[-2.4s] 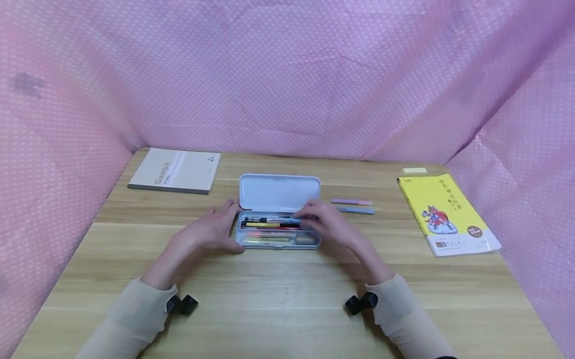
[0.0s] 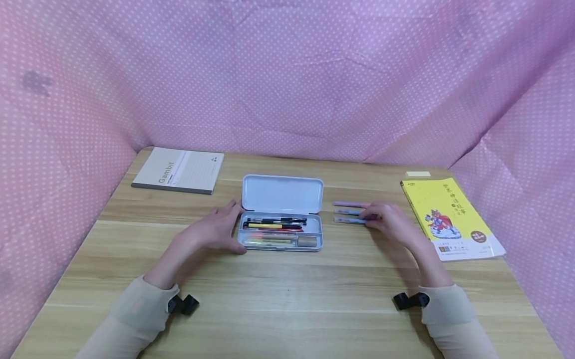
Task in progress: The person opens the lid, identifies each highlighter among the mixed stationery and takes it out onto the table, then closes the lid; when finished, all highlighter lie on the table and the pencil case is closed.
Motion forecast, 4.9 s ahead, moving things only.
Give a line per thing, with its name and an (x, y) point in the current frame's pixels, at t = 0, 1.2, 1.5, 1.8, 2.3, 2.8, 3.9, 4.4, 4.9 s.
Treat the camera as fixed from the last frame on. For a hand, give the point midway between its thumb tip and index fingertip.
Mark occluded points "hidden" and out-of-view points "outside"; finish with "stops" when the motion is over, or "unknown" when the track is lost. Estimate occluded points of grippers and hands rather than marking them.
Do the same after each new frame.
orange highlighter: (273, 235) (273, 235) (273, 235) (273, 235) (273, 235) (273, 235) (273, 236) (274, 235) (300, 222)
right hand: (363, 223) (363, 222) (364, 220) (346, 212) (290, 221) (271, 229) (273, 240) (273, 238) (310, 225)

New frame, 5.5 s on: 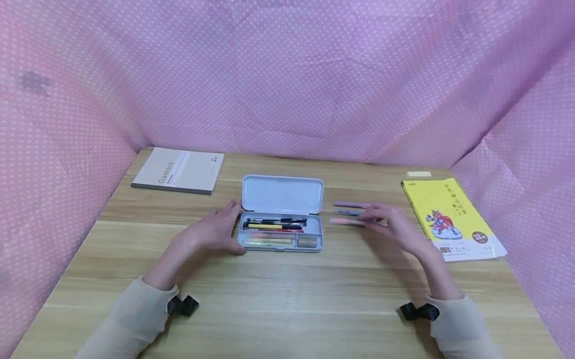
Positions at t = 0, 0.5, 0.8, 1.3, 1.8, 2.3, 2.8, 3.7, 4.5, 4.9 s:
right hand: (361, 226) (366, 230) (366, 231) (365, 232) (366, 233) (366, 234) (366, 233) (321, 221) (264, 243) (267, 250)

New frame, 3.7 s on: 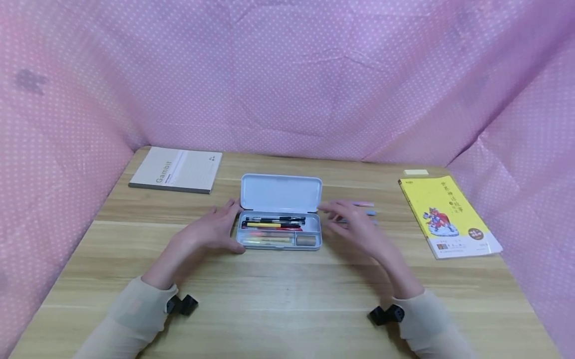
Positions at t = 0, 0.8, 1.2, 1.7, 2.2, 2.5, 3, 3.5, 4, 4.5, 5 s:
right hand: (320, 219) (263, 242) (267, 248) (266, 246) stops

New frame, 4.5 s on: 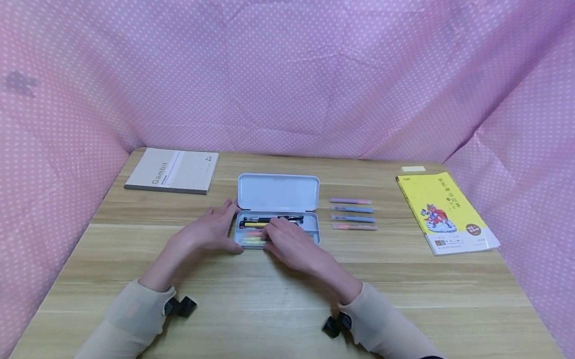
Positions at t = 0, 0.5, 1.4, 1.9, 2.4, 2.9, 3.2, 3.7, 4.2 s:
yellow-green highlighter: (264, 238) (264, 238) (264, 238) (264, 238) (267, 238) (267, 238) (267, 238) (269, 235) (319, 223)
right hand: (260, 244) (263, 242) (269, 243) (270, 242) (274, 241) (274, 240) (274, 242) (276, 241) (331, 225)

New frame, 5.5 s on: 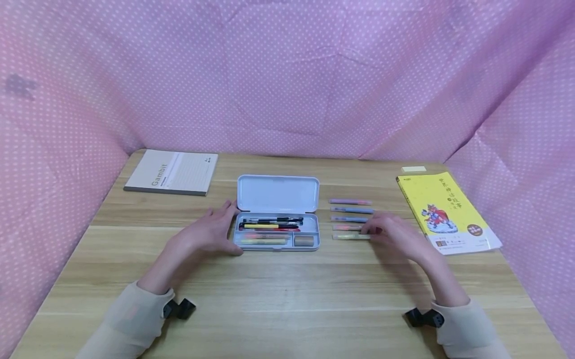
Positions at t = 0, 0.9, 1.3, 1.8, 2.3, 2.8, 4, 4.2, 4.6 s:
right hand: (366, 238) (366, 241) (367, 240) (367, 239) (340, 226) (275, 234) (264, 245) stops

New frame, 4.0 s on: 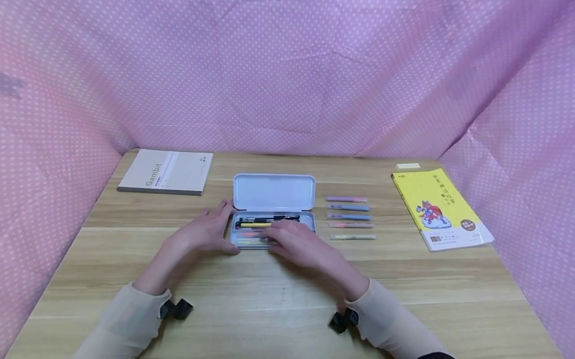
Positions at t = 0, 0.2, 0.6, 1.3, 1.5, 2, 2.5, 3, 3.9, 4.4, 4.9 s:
yellow highlighter: (260, 240) (260, 240) (260, 240) (260, 241) (261, 241) (301, 235) (346, 233) (352, 242) stops
right hand: (260, 244) (260, 244) (261, 244) (262, 244) (262, 244) (307, 236) (353, 235) (359, 245) stops

